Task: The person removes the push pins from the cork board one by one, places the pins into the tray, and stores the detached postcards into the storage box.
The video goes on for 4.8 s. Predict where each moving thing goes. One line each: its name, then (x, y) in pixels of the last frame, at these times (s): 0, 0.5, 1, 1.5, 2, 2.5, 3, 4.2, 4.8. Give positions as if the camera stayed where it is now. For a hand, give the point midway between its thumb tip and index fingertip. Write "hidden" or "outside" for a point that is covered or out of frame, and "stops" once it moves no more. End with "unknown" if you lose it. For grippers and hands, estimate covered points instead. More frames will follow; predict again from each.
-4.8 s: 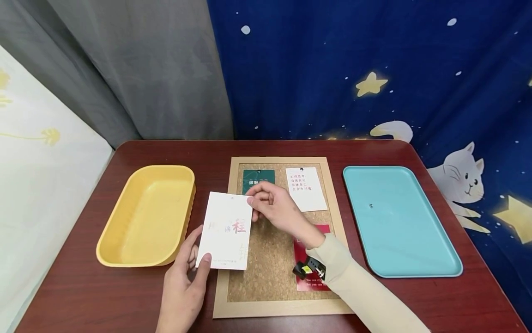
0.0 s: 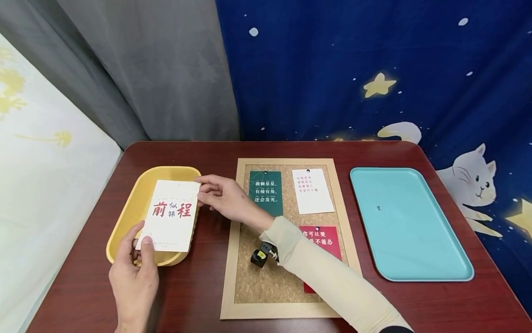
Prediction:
white postcard with large red characters: (170, 216) (168, 211) (164, 206) (164, 206) (163, 206) (162, 205) (162, 206) (168, 218) (171, 218)
left hand: (137, 231) (140, 226) (137, 220) (138, 220) (137, 220) (136, 220) (137, 219) (149, 231) (153, 237)
right hand: (190, 189) (186, 185) (184, 182) (180, 182) (178, 183) (177, 183) (175, 181) (178, 191) (180, 196)

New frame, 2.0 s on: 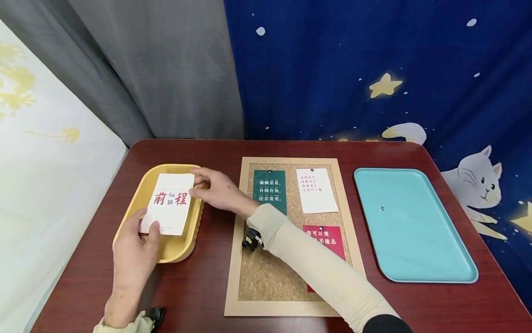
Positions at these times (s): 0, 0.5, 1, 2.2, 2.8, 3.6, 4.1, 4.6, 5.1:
white postcard with large red characters: (169, 203) (168, 203) (168, 203) (173, 215) stops
left hand: (144, 217) (142, 217) (143, 216) (155, 228) (158, 233) (160, 234) (158, 230) (162, 227) (163, 227)
right hand: (184, 181) (182, 181) (180, 179) (183, 189) (185, 194) (184, 196) stops

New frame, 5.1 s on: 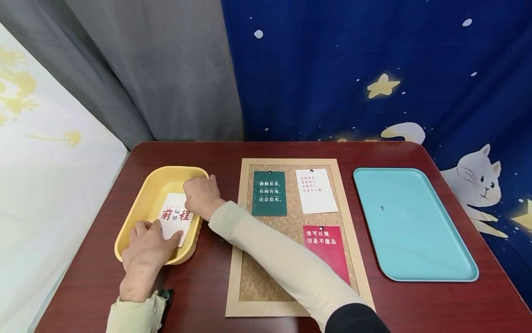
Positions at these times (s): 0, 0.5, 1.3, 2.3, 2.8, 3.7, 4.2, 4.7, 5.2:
left hand: (164, 229) (165, 229) (160, 224) (177, 202) (205, 203) (237, 215) (250, 222) (261, 231) (267, 238)
right hand: (184, 201) (184, 200) (188, 176) (213, 181) (229, 182) (259, 192) (271, 197) (279, 202) (291, 211)

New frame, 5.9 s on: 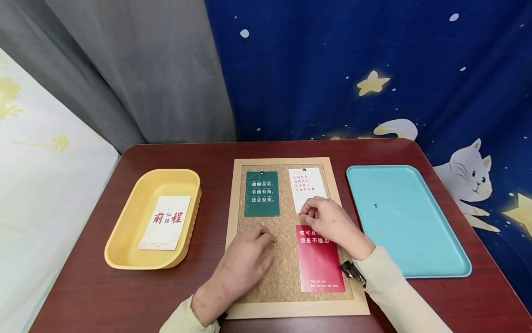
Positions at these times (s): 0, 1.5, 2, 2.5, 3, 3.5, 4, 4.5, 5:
left hand: (271, 250) (297, 274) (302, 272) stops
right hand: (297, 218) (308, 227) stops

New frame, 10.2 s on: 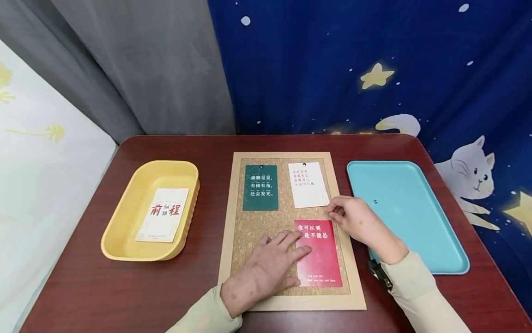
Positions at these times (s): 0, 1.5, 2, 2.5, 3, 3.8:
small black push pin: (327, 211) (358, 203) (362, 204) stops
right hand: (325, 215) (353, 202) (359, 205) stops

